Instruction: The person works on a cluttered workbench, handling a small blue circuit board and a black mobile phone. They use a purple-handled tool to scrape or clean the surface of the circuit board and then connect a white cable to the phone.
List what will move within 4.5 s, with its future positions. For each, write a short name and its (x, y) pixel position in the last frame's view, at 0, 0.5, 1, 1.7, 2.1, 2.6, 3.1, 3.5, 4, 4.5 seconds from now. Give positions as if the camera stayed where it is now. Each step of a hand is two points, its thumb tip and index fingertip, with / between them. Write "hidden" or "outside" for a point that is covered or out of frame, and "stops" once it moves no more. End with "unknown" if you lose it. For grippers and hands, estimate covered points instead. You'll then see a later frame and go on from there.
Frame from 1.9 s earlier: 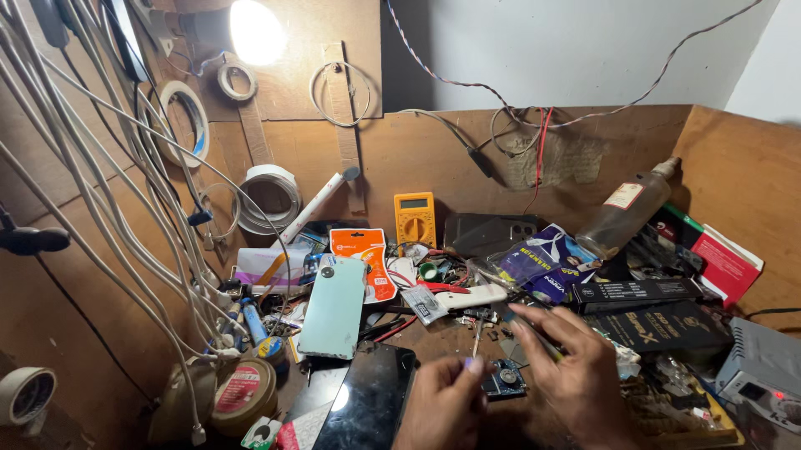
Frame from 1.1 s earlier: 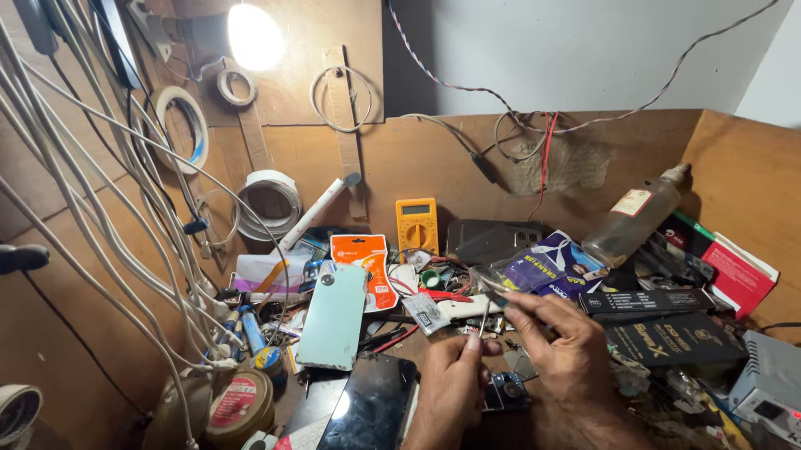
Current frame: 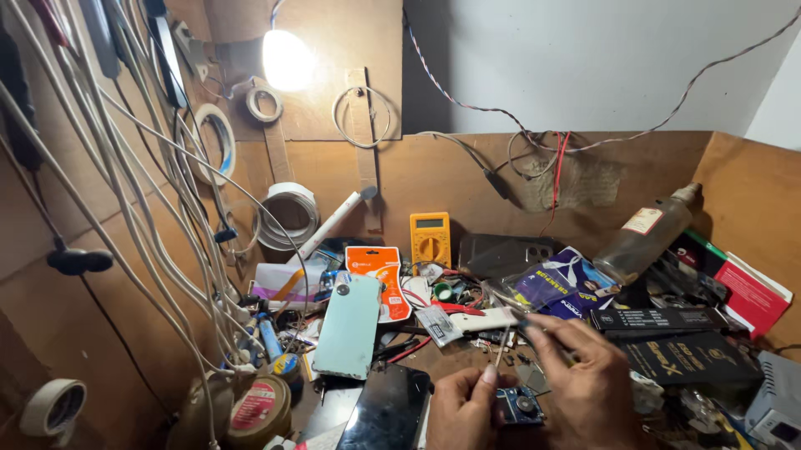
blue and yellow utility knife: (542, 337) (540, 343) (548, 341) (551, 340) (542, 346) (554, 343) (555, 346) (558, 335) (549, 338) (543, 339)
left hand: (493, 371)/(512, 384) (501, 375)/(506, 377) (491, 368)/(498, 375) (513, 385)/(494, 376) (507, 389)/(489, 373) (505, 385)/(489, 376) (507, 384)/(496, 380) (504, 384)/(496, 382) (502, 377)/(503, 381) (489, 368)/(513, 387)
right hand: (535, 335)/(534, 317) (533, 353)/(527, 325) (534, 344)/(531, 323) (545, 335)/(545, 316) (532, 346)/(534, 327) (545, 348)/(541, 325) (542, 349)/(539, 323) (542, 326)/(544, 309) (538, 354)/(533, 325) (531, 341)/(531, 321)

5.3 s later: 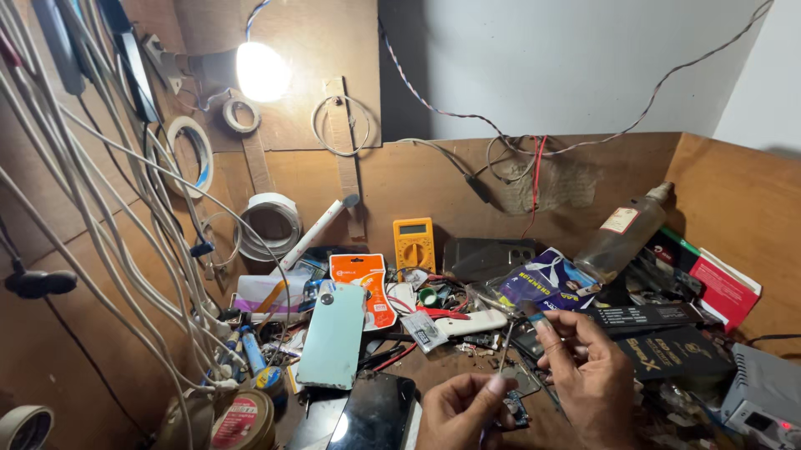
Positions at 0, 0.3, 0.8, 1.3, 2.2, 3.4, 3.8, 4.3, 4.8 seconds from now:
purple-handled tool: (498, 378) (494, 384) (493, 387) (483, 376) (487, 383) stops
blue and yellow utility knife: (546, 328) (543, 329) (540, 329) (540, 329) (539, 344) (527, 353) (529, 358) (528, 356) (519, 356)
left hand: (497, 381)/(512, 389) (506, 388)/(501, 387) (506, 398)/(490, 385) (484, 379)/(487, 370) (498, 392)/(485, 378) (495, 392)/(488, 390) (493, 391)/(490, 392) (492, 389)/(494, 393) (486, 385)/(494, 393)
right hand: (540, 328)/(542, 315) (538, 332)/(540, 318) (538, 334)/(538, 321) (539, 334)/(539, 319) (529, 338)/(533, 319) (527, 347)/(521, 327) (529, 353)/(518, 334) (528, 349)/(522, 329) (523, 357)/(514, 344)

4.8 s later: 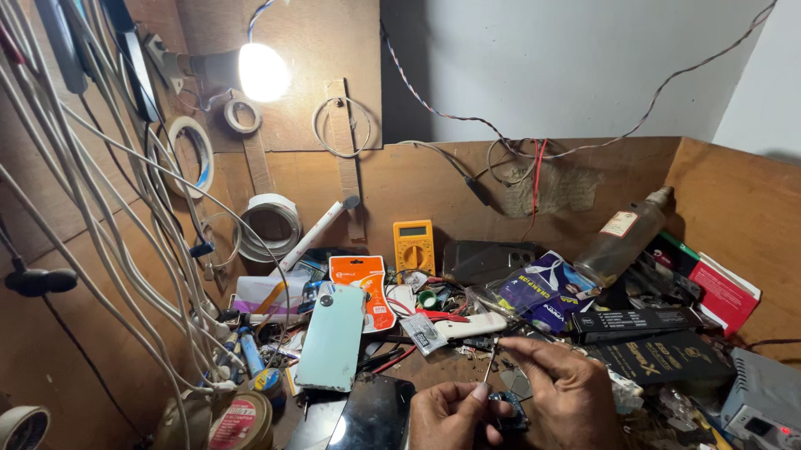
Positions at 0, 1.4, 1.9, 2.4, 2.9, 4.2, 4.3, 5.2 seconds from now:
purple-handled tool: (482, 390) (497, 385) (499, 389) (522, 379) (778, 438) outside outside hidden
blue and yellow utility knife: (517, 360) (599, 336) (643, 366) (647, 388) stops
left hand: (483, 389)/(491, 396) (494, 391)/(502, 394) (496, 387)/(503, 387) (503, 354)/(518, 357) (741, 387)/(774, 405) (721, 425)/(676, 354) (715, 423)/(663, 351) (456, 352)/(424, 315)
right hand: (520, 360)/(512, 347) (595, 332)/(606, 328) (639, 351)/(647, 337) (660, 425)/(659, 410) outside outside outside (453, 332)/(456, 311)

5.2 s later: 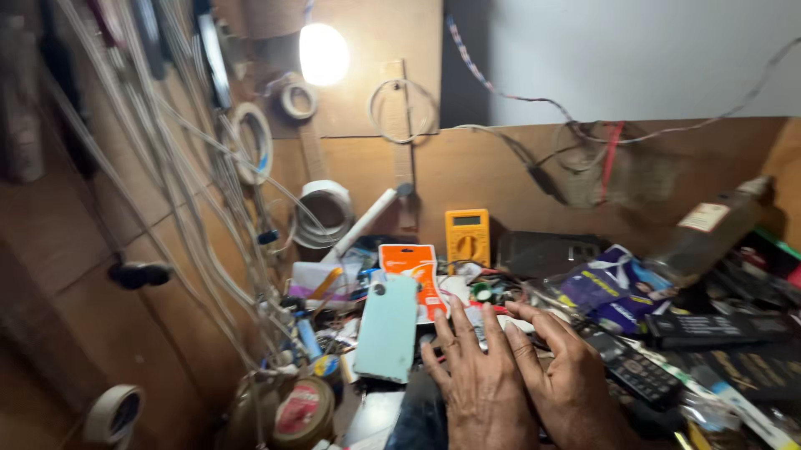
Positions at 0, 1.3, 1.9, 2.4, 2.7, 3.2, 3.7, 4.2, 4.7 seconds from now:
small round jar: (328, 374) hidden hidden hidden (497, 367) (489, 365) (490, 361) (488, 358) (473, 358)
small blue and yellow jar lid with white inside: (323, 365) hidden hidden hidden (502, 361) (496, 359) (500, 359) (499, 353) (499, 359)
left hand: (514, 350)/(480, 310) (336, 374)/(338, 363) (364, 354)/(361, 321) (489, 380)/(475, 326) (490, 374)/(467, 317) (488, 373)/(468, 319) (499, 374)/(461, 319) (497, 379)/(457, 321) (474, 380)/(441, 314)
right hand: (514, 330)/(517, 308) (502, 356)/(505, 334) (503, 353)/(506, 335) (490, 352)/(488, 327) (497, 376)/(497, 350) (503, 383)/(483, 361) (497, 380)/(482, 353) (498, 372)/(486, 339) (494, 357)/(480, 339)

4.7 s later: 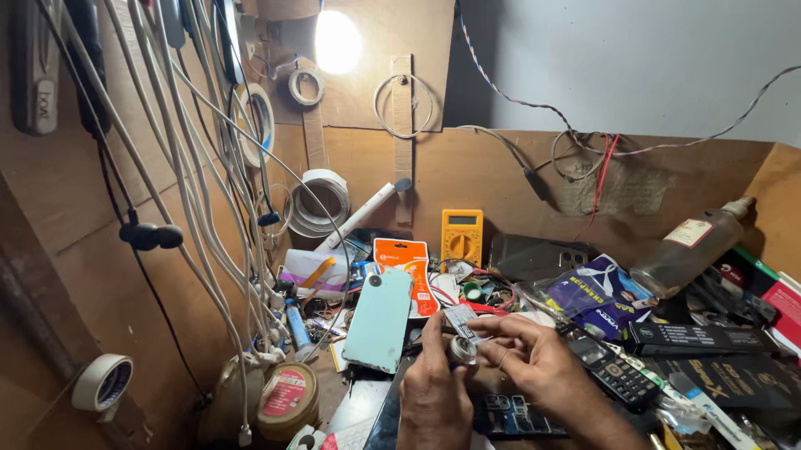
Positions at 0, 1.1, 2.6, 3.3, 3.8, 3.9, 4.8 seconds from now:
small round jar: (463, 351) (445, 341) (455, 359) (457, 360) (455, 361) (455, 360) (442, 344)
small blue and yellow jar lid with white inside: (489, 354) (487, 372) stops
orange and black screwdriver: hidden hidden (510, 366) (503, 372) (562, 367) (563, 369) (594, 384)
left hand: (462, 373)/(435, 306) (445, 365)/(422, 315) (463, 367)/(454, 338) (461, 367)/(455, 336) (461, 369)/(454, 344) (463, 370)/(455, 343) (440, 365)/(440, 324)
right hand: (484, 352)/(471, 334) outside (490, 373)/(496, 348) (484, 383)/(490, 357) (550, 370)/(548, 362) (552, 372)/(550, 366) (598, 372)/(596, 382)

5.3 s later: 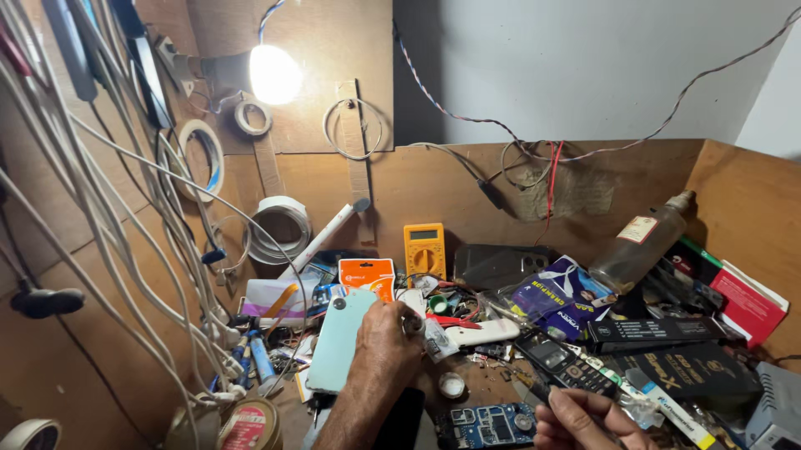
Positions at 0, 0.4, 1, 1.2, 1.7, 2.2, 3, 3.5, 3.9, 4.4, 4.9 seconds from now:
small blue circuit board: (491, 426) (491, 426) (491, 426) (503, 423) (498, 403) (474, 337) (484, 416) stops
small round jar: (409, 325) (414, 341) stops
orange and black screwdriver: (541, 394) (542, 397) (572, 409) (574, 411) (575, 416) (571, 381) (562, 400) (545, 410) stops
left hand: (414, 337)/(410, 320) (417, 353)/(408, 335) (491, 447)/(475, 388) outside/(465, 392) (480, 409)/(470, 386) (461, 333)/(460, 338) (487, 402)/(470, 399) (486, 411)/(461, 403) stops
right hand: (562, 398)/(562, 400) (560, 407)/(558, 402) (595, 419)/(599, 427) (598, 423)/(601, 435) (607, 429)/(604, 433) (600, 377)/(593, 371) (549, 399)/(551, 391) (538, 414)/(540, 396) (535, 417)/(538, 397) (533, 416)/(535, 395) (536, 417)/(540, 401)

